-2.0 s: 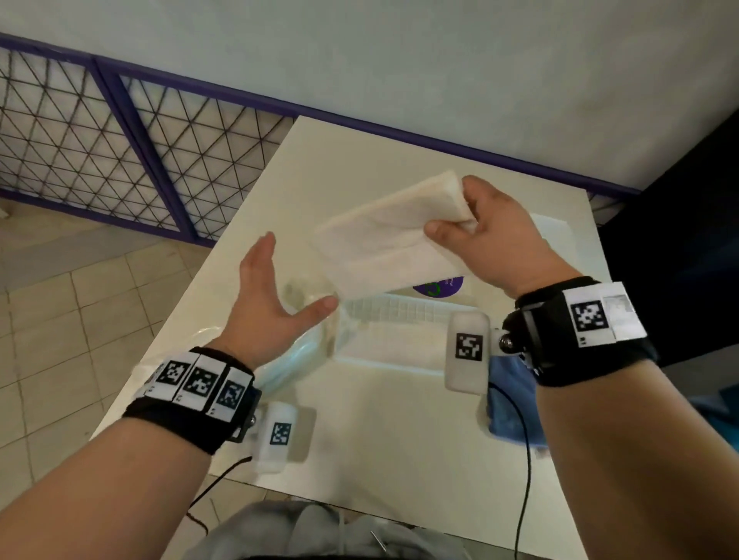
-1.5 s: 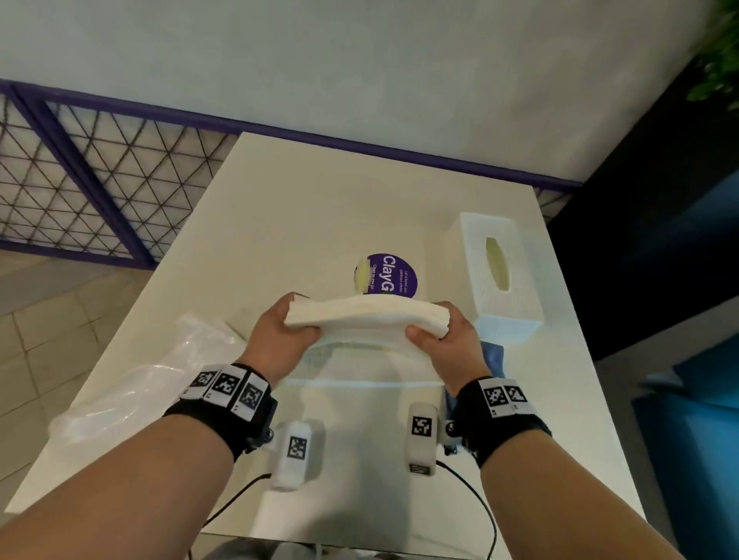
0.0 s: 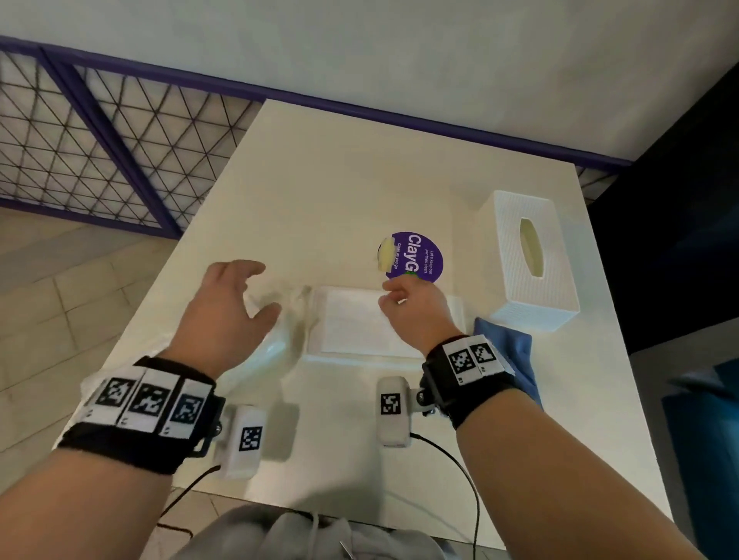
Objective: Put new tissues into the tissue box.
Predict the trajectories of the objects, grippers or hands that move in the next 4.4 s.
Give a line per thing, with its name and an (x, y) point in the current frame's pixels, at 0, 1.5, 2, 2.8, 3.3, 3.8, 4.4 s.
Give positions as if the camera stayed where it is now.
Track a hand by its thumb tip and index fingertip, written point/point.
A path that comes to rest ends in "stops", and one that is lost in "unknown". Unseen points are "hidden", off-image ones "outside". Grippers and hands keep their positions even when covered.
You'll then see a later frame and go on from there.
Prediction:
stack of white tissues: hidden (177, 300) (304, 208) (373, 279) (367, 273) (398, 302) (399, 310)
clear plastic bag: (263, 346) (210, 345) (179, 334) stops
left hand: (278, 304)/(259, 261) (226, 392)/(170, 295) (287, 257)/(222, 219) (365, 317)/(310, 261) (337, 313)/(335, 303) (343, 307)/(340, 274) (341, 322)/(343, 296)
right hand: (384, 295)/(383, 284) (234, 274)/(249, 257) (381, 177)/(398, 164) (379, 245)/(379, 219) (387, 241)/(392, 232) (439, 307)/(450, 286) (438, 325)/(446, 296)

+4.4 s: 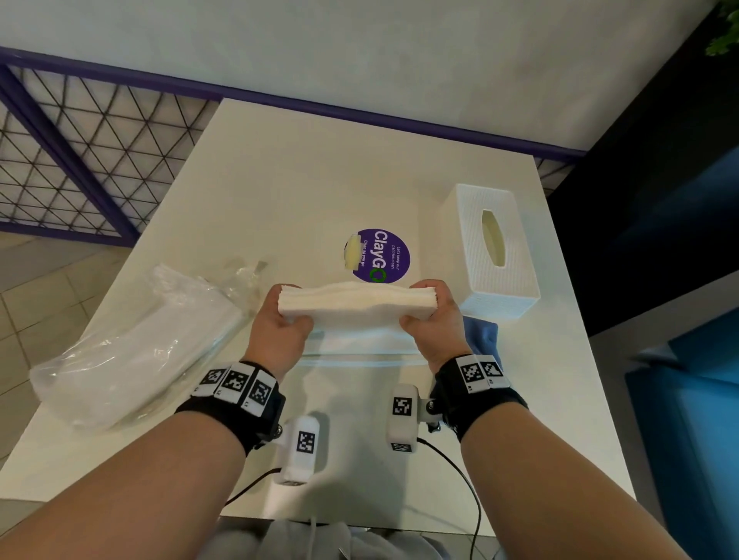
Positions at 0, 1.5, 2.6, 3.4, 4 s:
stack of white tissues: (357, 307) (350, 322) stops
stack of white tissues: (150, 349) (150, 349) (96, 291) (339, 260) (357, 305)
clear plastic bag: (144, 349) (168, 330) (151, 325) (149, 332) (149, 332)
left hand: (307, 323)/(307, 296) (185, 358)/(115, 287) (193, 379)/(132, 305) (294, 281)/(297, 246) (298, 311)/(304, 289)
right hand: (405, 319)/(411, 290) (240, 273)/(227, 270) (186, 239)/(193, 225) (403, 252)/(410, 236) (408, 306)/(411, 284)

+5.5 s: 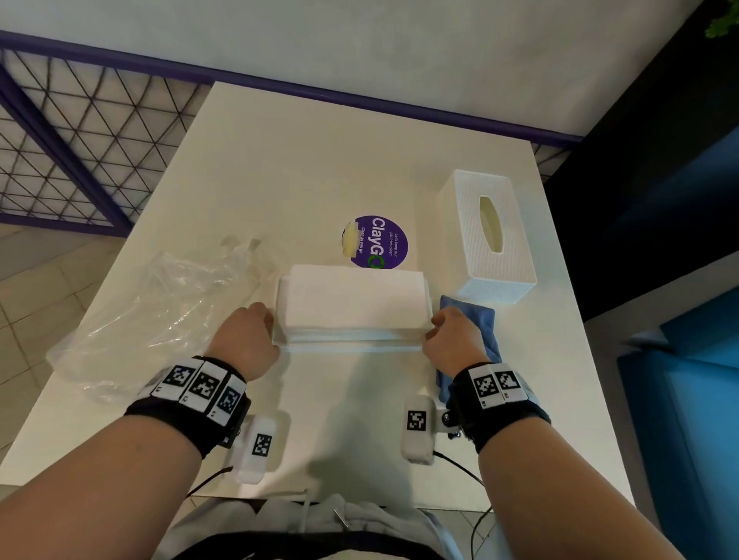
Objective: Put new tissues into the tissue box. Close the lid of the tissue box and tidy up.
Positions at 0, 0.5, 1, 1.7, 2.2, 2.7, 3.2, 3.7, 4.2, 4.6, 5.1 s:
white slotted tissue box lid: (486, 236) (486, 236) hidden hidden hidden (360, 294) (361, 294) (360, 297) (359, 295) (362, 289) (358, 284)
left hand: (270, 347)/(266, 329) (268, 336)/(268, 311) unknown
right hand: (433, 334)/(435, 321) (461, 290)/(459, 276) unknown

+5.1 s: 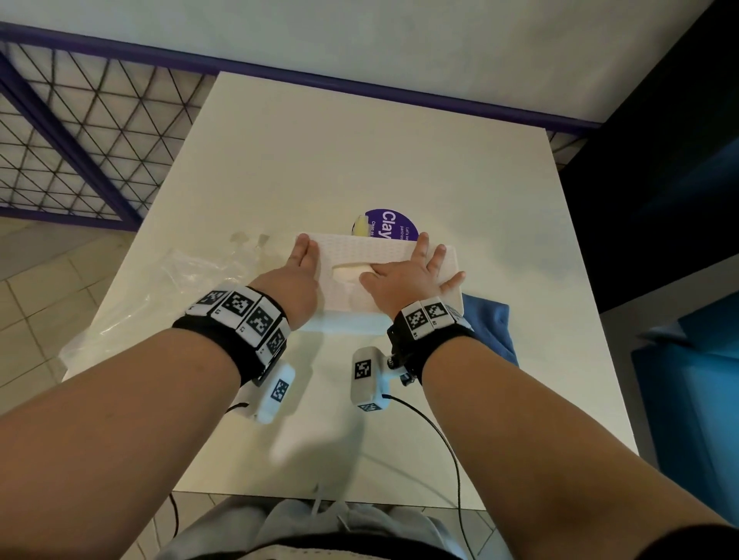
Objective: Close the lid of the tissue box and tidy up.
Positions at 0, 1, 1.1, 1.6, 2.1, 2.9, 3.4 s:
stack of white tissues: (351, 274) (351, 274) (382, 254) (389, 236) stops
clear plastic bag: (162, 298) (162, 298) (162, 298) (162, 298) (138, 331) (290, 285) (372, 330)
white slotted tissue box lid: (369, 281) (373, 279) (375, 267) (379, 246) stops
left hand: (290, 288)/(303, 252) (315, 295)/(304, 277) (317, 278)/(308, 262) (285, 244)/(264, 213) (128, 325)/(120, 345) (273, 292)/(276, 287) (306, 263)/(329, 258)
right hand: (367, 279)/(368, 276) (411, 298)/(445, 267) (411, 287)/(448, 258) (327, 255)/(325, 231) (159, 327)/(190, 339) (368, 286)/(365, 265) (410, 317)/(399, 299)

